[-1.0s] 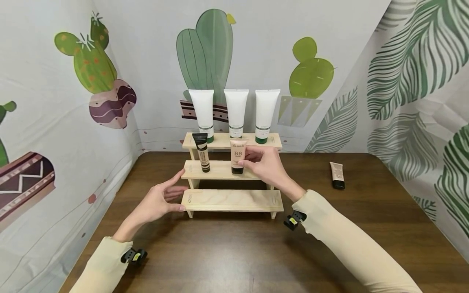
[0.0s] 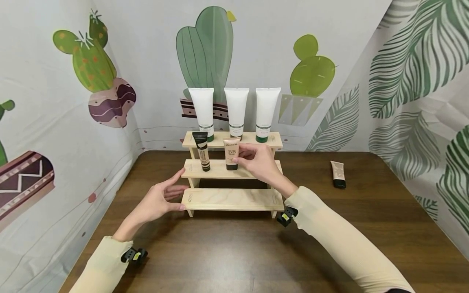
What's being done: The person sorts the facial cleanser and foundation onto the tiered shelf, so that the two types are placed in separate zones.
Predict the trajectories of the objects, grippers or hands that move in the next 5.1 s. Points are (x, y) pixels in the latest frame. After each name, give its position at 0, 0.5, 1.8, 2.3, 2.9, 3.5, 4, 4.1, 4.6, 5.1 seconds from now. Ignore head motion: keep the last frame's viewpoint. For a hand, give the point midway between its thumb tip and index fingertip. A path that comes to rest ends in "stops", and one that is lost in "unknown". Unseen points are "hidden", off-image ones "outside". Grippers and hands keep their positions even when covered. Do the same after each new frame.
right hand: (233, 154) (233, 155) (242, 159) (260, 162) (285, 165) (314, 169) (336, 171) (339, 172) (344, 173) (339, 173)

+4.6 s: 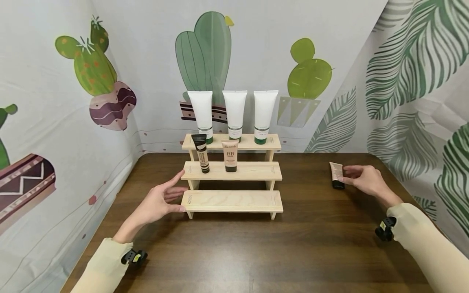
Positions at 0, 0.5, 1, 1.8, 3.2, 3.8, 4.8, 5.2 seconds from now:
slim beige tube with black cap: (337, 176) (334, 174) (331, 176) (328, 184) (329, 191) (327, 191) (322, 193) (320, 191)
right hand: (343, 174) (338, 173) (335, 177) (333, 186) (333, 190) (331, 191) (325, 194) (323, 191)

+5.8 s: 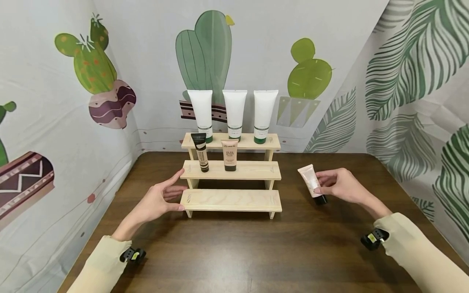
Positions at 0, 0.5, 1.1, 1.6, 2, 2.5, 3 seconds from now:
slim beige tube with black cap: (312, 184) (308, 178) (298, 166) (283, 157) (272, 153) (261, 154) hidden
right hand: (316, 184) (312, 179) (300, 167) (285, 157) (273, 152) (263, 154) unknown

